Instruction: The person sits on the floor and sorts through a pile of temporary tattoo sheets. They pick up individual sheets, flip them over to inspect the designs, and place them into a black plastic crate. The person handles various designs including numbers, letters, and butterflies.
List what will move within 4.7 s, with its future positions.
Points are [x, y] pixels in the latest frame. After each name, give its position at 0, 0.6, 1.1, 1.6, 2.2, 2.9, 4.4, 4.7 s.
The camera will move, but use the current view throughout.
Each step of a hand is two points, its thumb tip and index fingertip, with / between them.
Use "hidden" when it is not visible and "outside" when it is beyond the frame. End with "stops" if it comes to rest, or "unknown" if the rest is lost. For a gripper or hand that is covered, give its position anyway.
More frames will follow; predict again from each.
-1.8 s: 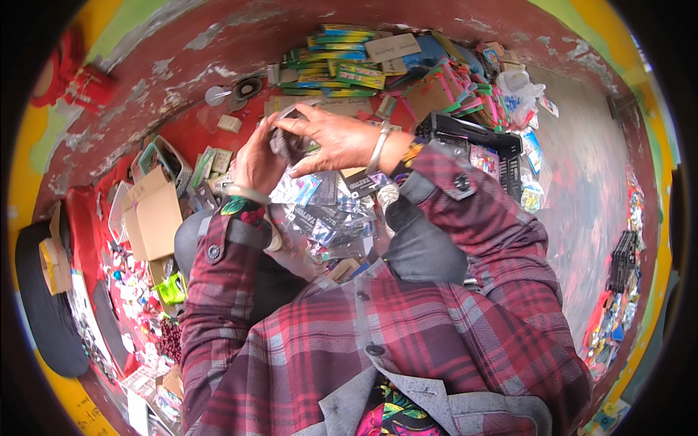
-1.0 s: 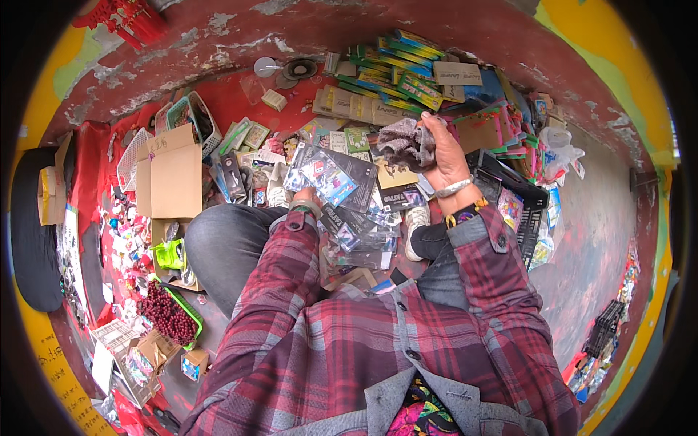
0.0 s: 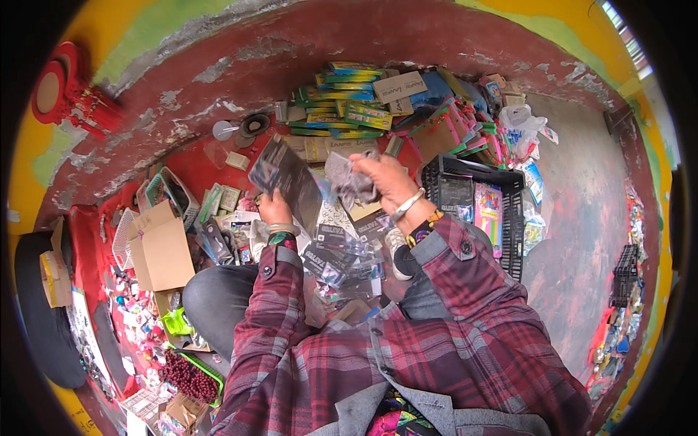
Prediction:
grey cloth: [349, 180] [375, 208] hidden hidden [247, 191] [264, 141] [242, 201] [250, 154]
number tattoo sheet with black back: [287, 183] [291, 206] [278, 217] [258, 220] [257, 225] [256, 231] [271, 225] [303, 188]
left hand: [277, 188]/[274, 193] [243, 177]/[251, 165] [204, 170]/[248, 142] unknown
right hand: [356, 159]/[353, 167] [342, 190]/[338, 192] [328, 189]/[311, 189] [306, 208]/[304, 225] [270, 237]/[251, 204] [287, 184]/[280, 152] [267, 264]/[244, 237] [280, 209]/[260, 185]

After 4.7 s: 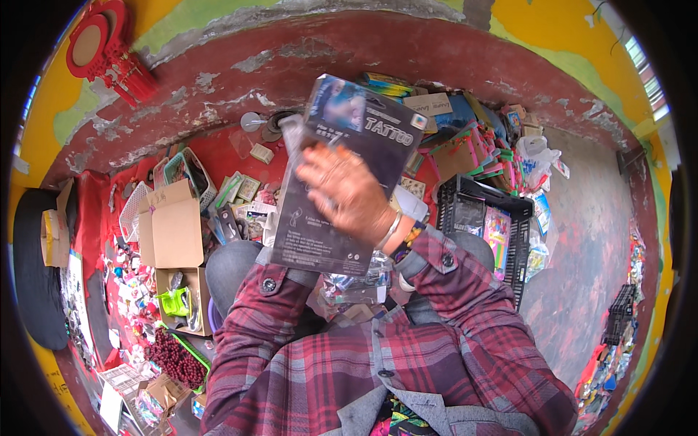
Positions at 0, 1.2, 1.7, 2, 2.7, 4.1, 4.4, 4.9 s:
grey cloth: [297, 140] [277, 176] [284, 166] [309, 139] [308, 132] [393, 109] [307, 157] [302, 167]
number tattoo sheet with black back: [347, 177] [304, 161] [271, 159] [286, 159] [292, 144] [284, 129] [276, 122] [290, 130]
left hand: [293, 167]/[335, 154] [275, 168]/[315, 148] [265, 159]/[306, 135] [276, 168]/[319, 145] [264, 159]/[313, 135] [310, 156]/[331, 147] [295, 154]/[326, 145] [284, 154]/[312, 143]
right hand: [316, 196]/[303, 169] [303, 228]/[286, 202] [308, 223]/[292, 196] [321, 186]/[312, 159] [330, 181]/[317, 155] [403, 124]/[418, 98] [328, 196]/[318, 170] [325, 205]/[312, 179]

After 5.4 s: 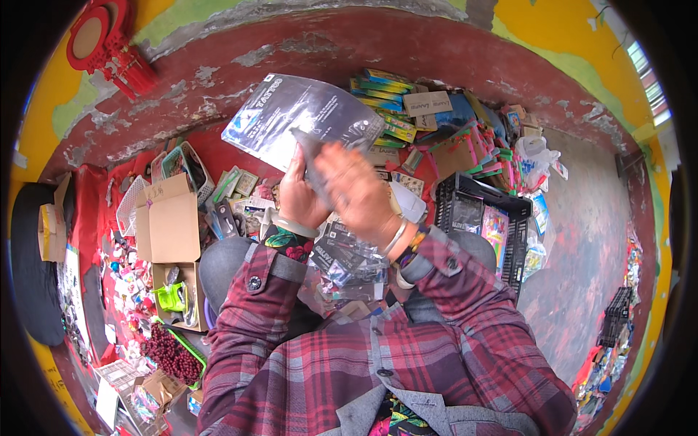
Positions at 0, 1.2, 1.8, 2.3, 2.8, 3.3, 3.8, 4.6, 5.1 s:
grey cloth: [312, 161] [397, 144] [382, 111] [274, 195] [356, 122] [296, 148] [278, 175] [294, 172] [379, 140]
number tattoo sheet with black back: [303, 123] [311, 123] [345, 88] [300, 154] [344, 174] [314, 214] [341, 226] [340, 225] [312, 205]
left hand: [295, 151]/[326, 138] [288, 144]/[314, 127] [284, 142]/[310, 148] [241, 150]/[288, 129] [303, 164]/[331, 156] [283, 166]/[328, 143] [338, 167]/[380, 161] [296, 160]/[336, 143] [267, 157]/[307, 134]
right hand: [331, 186]/[321, 159] [409, 124]/[391, 120] [382, 138]/[381, 122] [313, 235]/[295, 212] [354, 147]/[354, 126] [323, 192]/[312, 168] [302, 195]/[291, 177] [326, 165]/[321, 148] [399, 123]/[393, 120]

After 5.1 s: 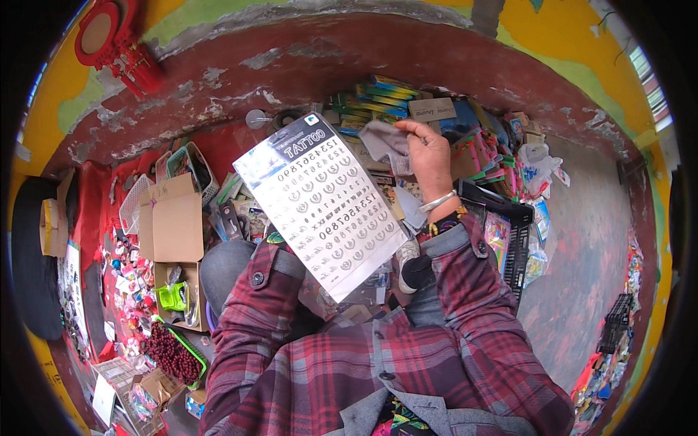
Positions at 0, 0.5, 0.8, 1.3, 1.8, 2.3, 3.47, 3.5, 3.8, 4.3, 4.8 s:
grey cloth: [386, 145] [400, 181] [400, 174] [428, 131] [317, 154] [313, 160] [343, 147] [340, 148] [373, 129] [347, 181] [416, 141]
number tattoo sheet with black back: [321, 207] [338, 152] [358, 133] [312, 133] [340, 142] [327, 117] [374, 157] [377, 160] [363, 190] [398, 190] [372, 196]
left hand: [278, 159]/[317, 138] [273, 156]/[316, 137] [295, 156]/[331, 133] [292, 150]/[301, 131] [284, 158]/[321, 143] [268, 148]/[298, 128] [299, 165]/[339, 150] [298, 168]/[338, 153] [353, 189]/[370, 171] [361, 223]/[379, 208] [338, 206]/[354, 184]
right hand: [406, 130]/[400, 126] [386, 143]/[373, 144] [401, 137]/[391, 133] [447, 121]/[439, 108] [324, 205]/[312, 178] [327, 210]/[311, 186] [343, 184]/[334, 158] [336, 193]/[324, 166] [377, 146]/[372, 122] [342, 183]/[346, 172] [440, 112]/[423, 121]

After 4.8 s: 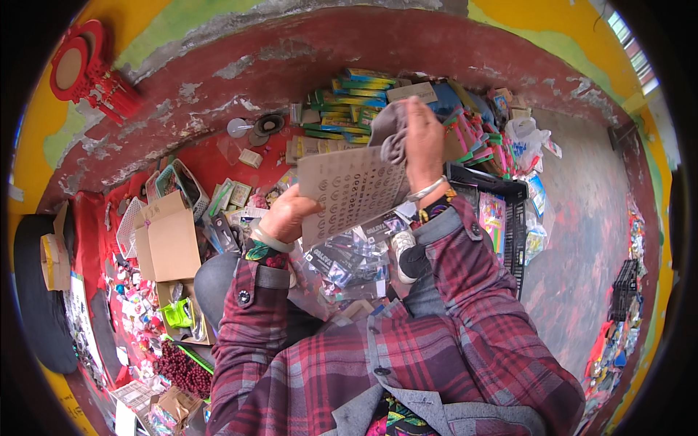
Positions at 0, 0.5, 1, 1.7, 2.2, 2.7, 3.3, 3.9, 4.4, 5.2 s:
grey cloth: [390, 131] [316, 147] [372, 161] [352, 199] [334, 232] [327, 237] [325, 240] [299, 234] [303, 237] [308, 240]
number tattoo sheet with black back: [352, 192] [344, 181] [285, 128] [357, 197] [549, 222] [475, 287] [460, 292] [453, 293] [445, 299] [460, 304]
left hand: [318, 206]/[333, 182] [303, 202]/[317, 173] [221, 185]/[239, 146] [297, 210]/[312, 191] [315, 205]/[342, 199] [310, 208]/[333, 203] [312, 212]/[332, 206] [286, 217]/[302, 213] [289, 218]/[305, 217] [295, 220]/[311, 218]
right hand: [412, 98]/[396, 109] [314, 191]/[304, 161] [370, 143]/[364, 148] [379, 253]/[364, 236] [551, 266]/[550, 257] [497, 308]/[496, 299] [481, 320]/[482, 314] [460, 288]/[468, 273] [471, 276]/[470, 266] [487, 289]/[486, 287]

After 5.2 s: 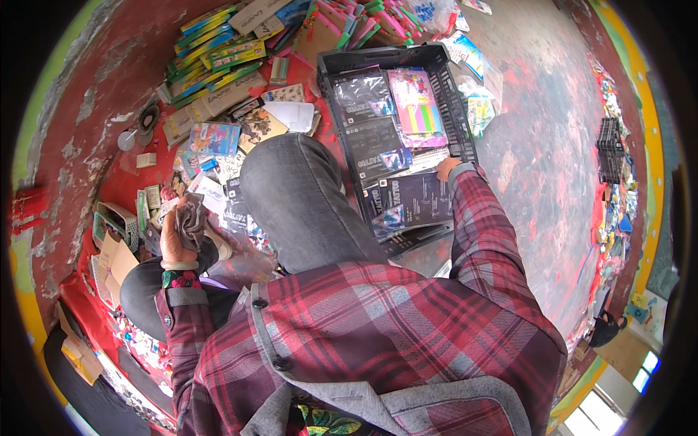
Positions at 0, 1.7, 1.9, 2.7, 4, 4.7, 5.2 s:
grey cloth: [191, 221] [170, 147] [169, 99] [193, 75] [198, 132] hidden hidden
cartoon pig tattoo sheet: [241, 199] [241, 199] [241, 199] [253, 183] [98, 268] [85, 226] [108, 226]
left hand: [169, 211]/[184, 198] [165, 192]/[175, 181] [222, 201]/[220, 193] [249, 180]/[248, 183] [102, 247]/[102, 231] [111, 250]/[111, 234] [102, 231]/[115, 186]
right hand: [440, 176]/[439, 173] [163, 79]/[162, 95] [158, 72]/[160, 74] [212, 19]/[193, 33] [165, 90]/[172, 96] [137, 136]/[136, 142] [144, 162]/[145, 159]

